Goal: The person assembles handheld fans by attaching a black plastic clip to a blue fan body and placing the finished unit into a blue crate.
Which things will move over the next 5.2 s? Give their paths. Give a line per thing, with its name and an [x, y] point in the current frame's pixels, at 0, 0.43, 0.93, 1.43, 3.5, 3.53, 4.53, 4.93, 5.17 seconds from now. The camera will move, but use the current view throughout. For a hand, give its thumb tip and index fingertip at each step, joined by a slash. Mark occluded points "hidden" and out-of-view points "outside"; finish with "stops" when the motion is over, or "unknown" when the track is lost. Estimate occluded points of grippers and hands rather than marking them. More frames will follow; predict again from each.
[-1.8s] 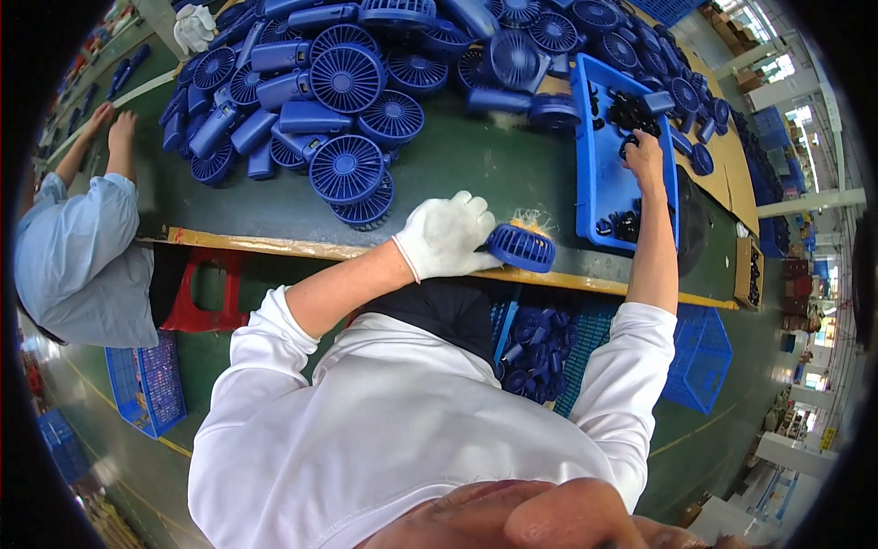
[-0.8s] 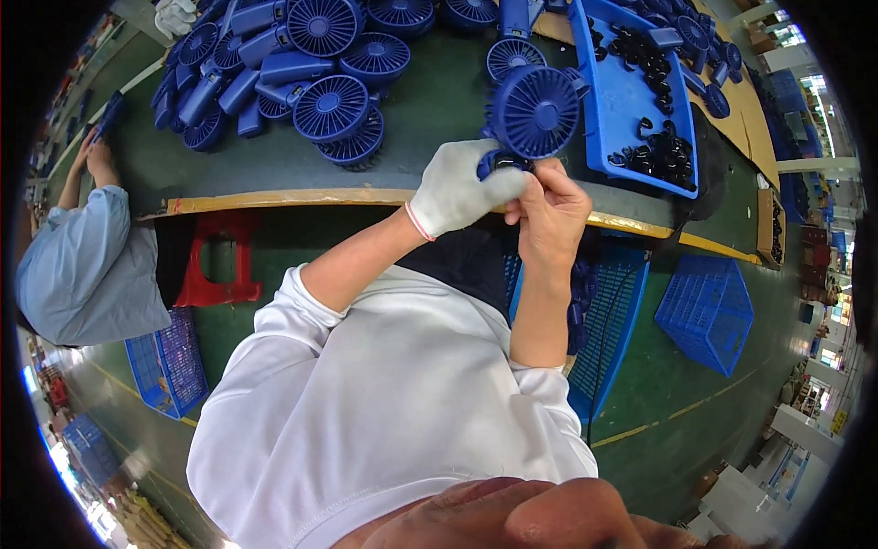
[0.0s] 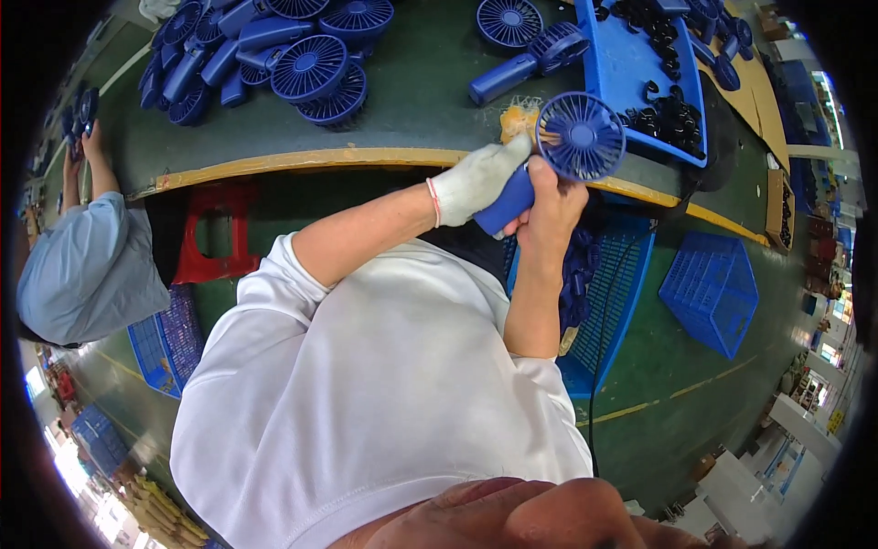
blue handheld fan: [551, 162] [565, 260] hidden hidden hidden hidden hidden hidden hidden
blue handheld fan: [532, 60] [546, 51] [534, 82] [512, 77] hidden hidden hidden hidden hidden
blue handheld fan: [509, 18] [509, 18] [509, 18] hidden [519, 104] [521, 102] [486, 130] [465, 91] [501, 82]
left hand: [532, 139]/[530, 197] [538, 84]/[518, 55] [501, 102]/[491, 76] [508, 105]/[464, 90] [536, 77]/[518, 54] [541, 74]/[524, 52] [459, 150]/[451, 113] [454, 103]/[433, 107] [484, 108]/[493, 117]
right hand: [538, 159]/[529, 149] [564, 262]/[563, 269] [636, 76]/[652, 79] [631, 154]/[643, 141] [627, 182]/[622, 182] [640, 158]/[637, 159] [637, 70]/[643, 81] [519, 156]/[525, 141] [527, 164]/[535, 146]

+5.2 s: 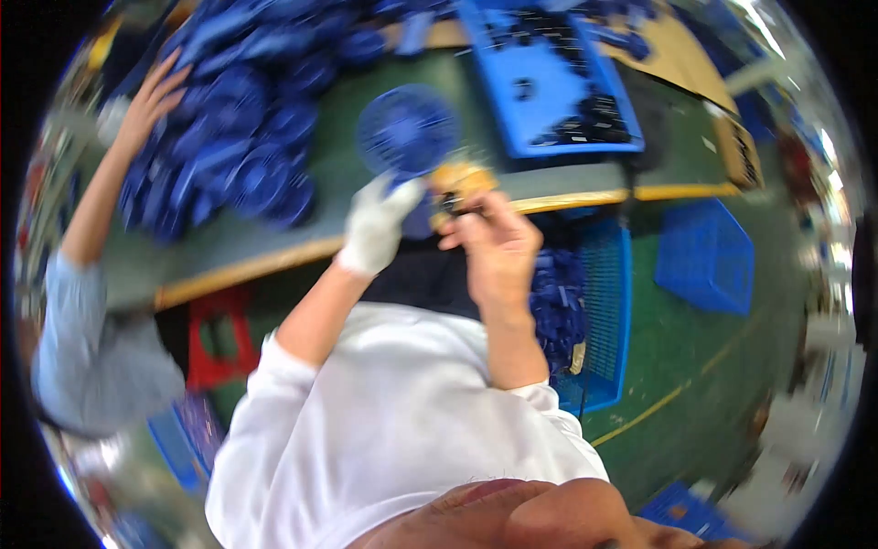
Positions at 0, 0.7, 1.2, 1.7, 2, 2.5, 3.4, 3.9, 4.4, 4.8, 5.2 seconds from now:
blue handheld fan: [410, 154] [457, 181] [528, 251] [545, 268] hidden hidden hidden hidden hidden hidden hidden
blue handheld fan: hidden hidden hidden hidden [278, 25] [388, 182] [412, 156] [442, 178] [495, 224] [554, 287] hidden
black plastic clip: [458, 205] [432, 215] hidden hidden hidden hidden hidden hidden hidden hidden hidden
black plastic clip: [523, 89] [523, 89] [523, 89] [523, 89] [523, 89] [500, 73] [468, 224] [425, 216] hidden hidden hidden
left hand: [406, 181]/[419, 184] [449, 217]/[439, 216] [480, 247]/[470, 238] [250, 39]/[275, 9] [221, 34]/[253, 5] [361, 209]/[360, 172] [420, 198]/[421, 193] [448, 225]/[435, 220] [461, 214]/[468, 254] [346, 107]/[330, 92] [199, 61]/[218, 30]
right hand: [454, 218]/[457, 199] [481, 201]/[447, 199] [503, 256]/[512, 237] [553, 260]/[549, 258] [506, 110]/[513, 108] [495, 84]/[503, 84] [464, 238]/[473, 219] [467, 215]/[444, 224] [469, 229]/[469, 211] [544, 286]/[534, 286] [565, 253]/[557, 257]

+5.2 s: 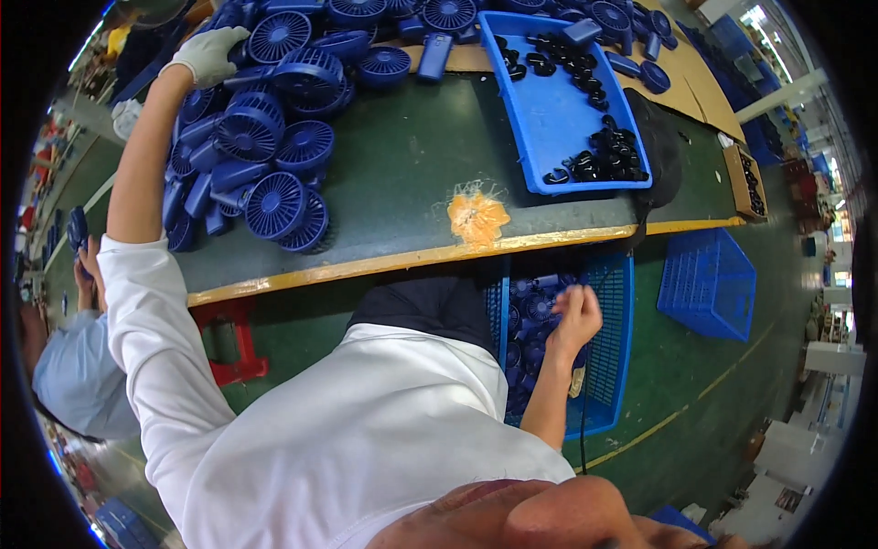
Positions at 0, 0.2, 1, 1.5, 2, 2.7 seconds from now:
blue handheld fan: hidden hidden [433, 227] [406, 186] [465, 215] [492, 246]
black plastic clip: hidden hidden [582, 107] [495, 251] [448, 255] hidden
left hand: [222, 62]/[243, 31] [217, 75]/[234, 43] [418, 251]/[401, 219] [403, 205]/[411, 216] [464, 272]/[451, 263] [465, 237]/[476, 285]
right hand: [573, 285]/[566, 289] [566, 154]/[569, 157] [579, 111]/[583, 104] [486, 260]/[493, 247] [459, 273]/[456, 264] [483, 251]/[470, 244]

